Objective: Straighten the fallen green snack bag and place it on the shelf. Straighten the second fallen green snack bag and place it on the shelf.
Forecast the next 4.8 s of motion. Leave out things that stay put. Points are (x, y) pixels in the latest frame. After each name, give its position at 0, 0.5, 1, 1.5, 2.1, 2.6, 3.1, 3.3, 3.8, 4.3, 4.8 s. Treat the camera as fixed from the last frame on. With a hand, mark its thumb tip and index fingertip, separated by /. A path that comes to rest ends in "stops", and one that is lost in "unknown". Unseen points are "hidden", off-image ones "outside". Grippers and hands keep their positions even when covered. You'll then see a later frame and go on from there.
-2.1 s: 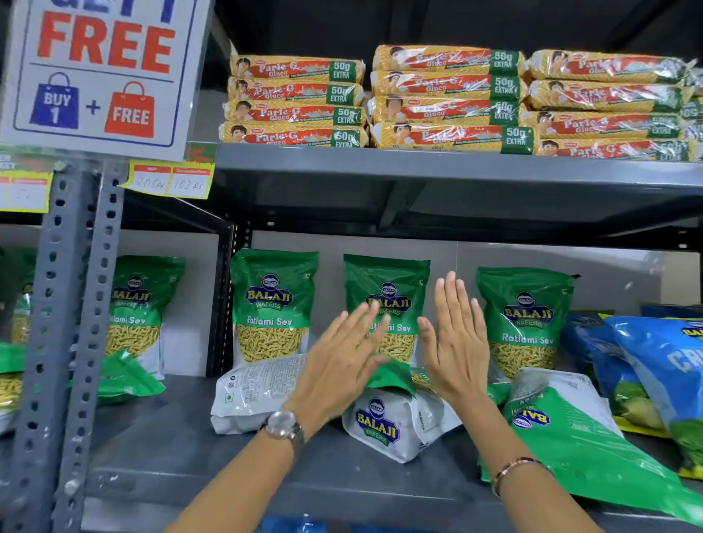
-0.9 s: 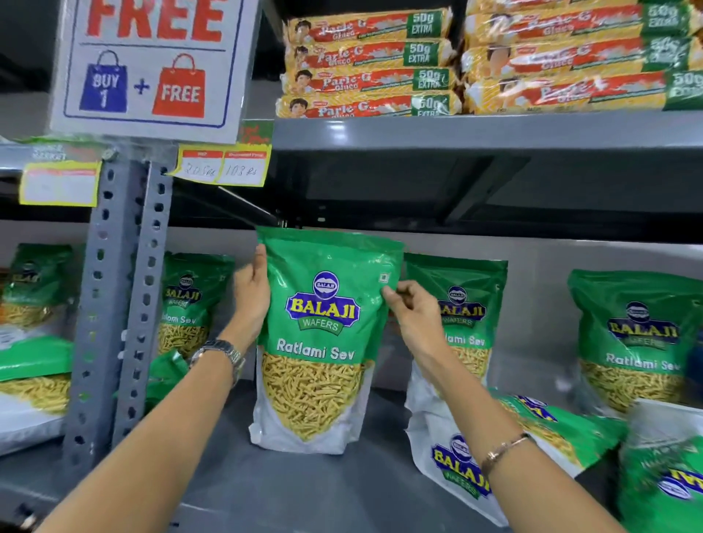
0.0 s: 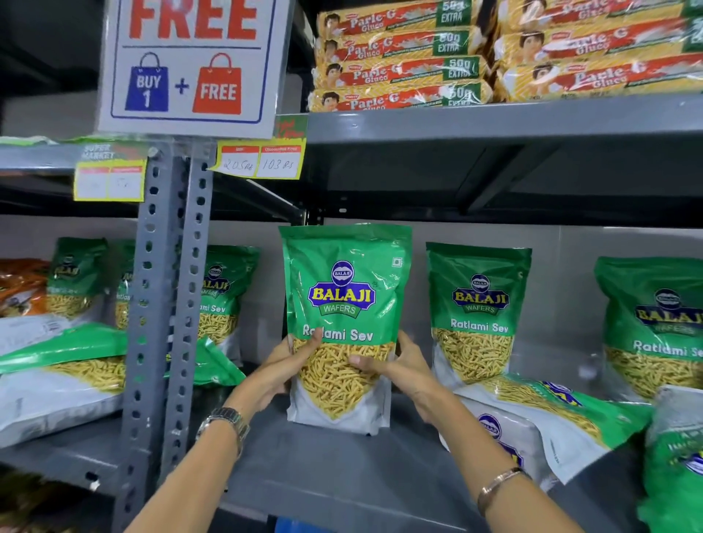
green Balaji Ratlami Sev bag: (540, 420) (540, 420) (540, 420) (539, 426) (545, 408) (519, 353) (519, 353) (515, 351) (517, 350) (519, 353) (529, 359)
left hand: (330, 329)/(323, 340) (321, 340)/(308, 342) (312, 342)/(283, 321) (526, 364)/(477, 356) (512, 388)/(479, 403) (518, 422)/(456, 372) (446, 242)/(463, 264) (439, 245)/(442, 244) (476, 283)/(437, 286) (518, 375)/(475, 345) (527, 390)/(483, 360)
right hand: (348, 361)/(370, 327) (343, 378)/(372, 338) (360, 368)/(393, 335) (533, 386)/(602, 394) (539, 396)/(595, 402) (539, 410)/(572, 329) (573, 366)/(559, 367) (579, 360)/(572, 374) (546, 368)/(554, 366) (538, 404)/(541, 383) (549, 423)/(568, 402)

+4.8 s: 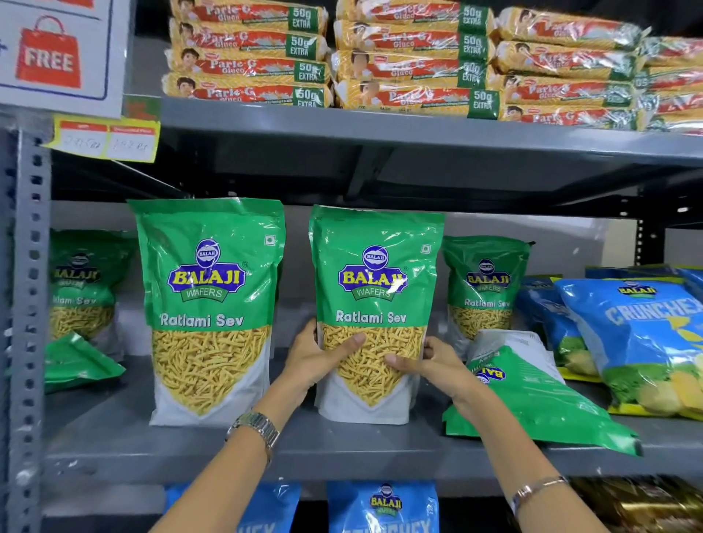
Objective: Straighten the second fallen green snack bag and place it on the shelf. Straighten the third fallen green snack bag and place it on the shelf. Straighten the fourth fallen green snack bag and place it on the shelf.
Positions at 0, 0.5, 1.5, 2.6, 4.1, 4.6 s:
green Balaji Ratlami Sev bag: (529, 396) (529, 396) (521, 320) (505, 315) (526, 322) (540, 321)
left hand: (367, 339)/(343, 322) (370, 338)/(338, 319) (523, 340)/(462, 294) (519, 335)/(483, 314) (541, 404)/(479, 346) (508, 334)/(449, 283)
right hand: (385, 363)/(403, 346) (393, 361)/(418, 340) (540, 242)/(538, 235) (535, 312)/(539, 310) (568, 410)/(568, 360) (541, 346)/(570, 308)

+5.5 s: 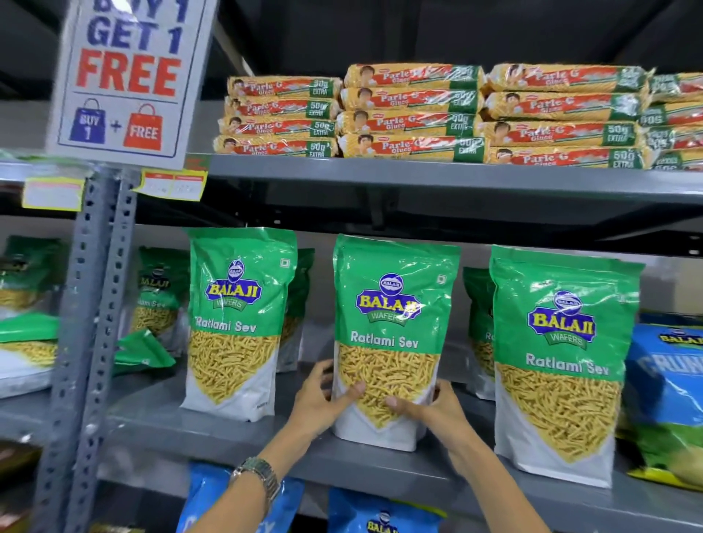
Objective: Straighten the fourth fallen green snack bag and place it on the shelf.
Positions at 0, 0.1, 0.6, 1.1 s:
left hand: (366, 388)/(344, 363) (355, 383)/(327, 350) (230, 361)/(174, 334) (238, 372)/(194, 336)
right hand: (386, 408)/(409, 383) (385, 388)/(422, 370) (265, 370)/(285, 356) (264, 371)/(270, 363)

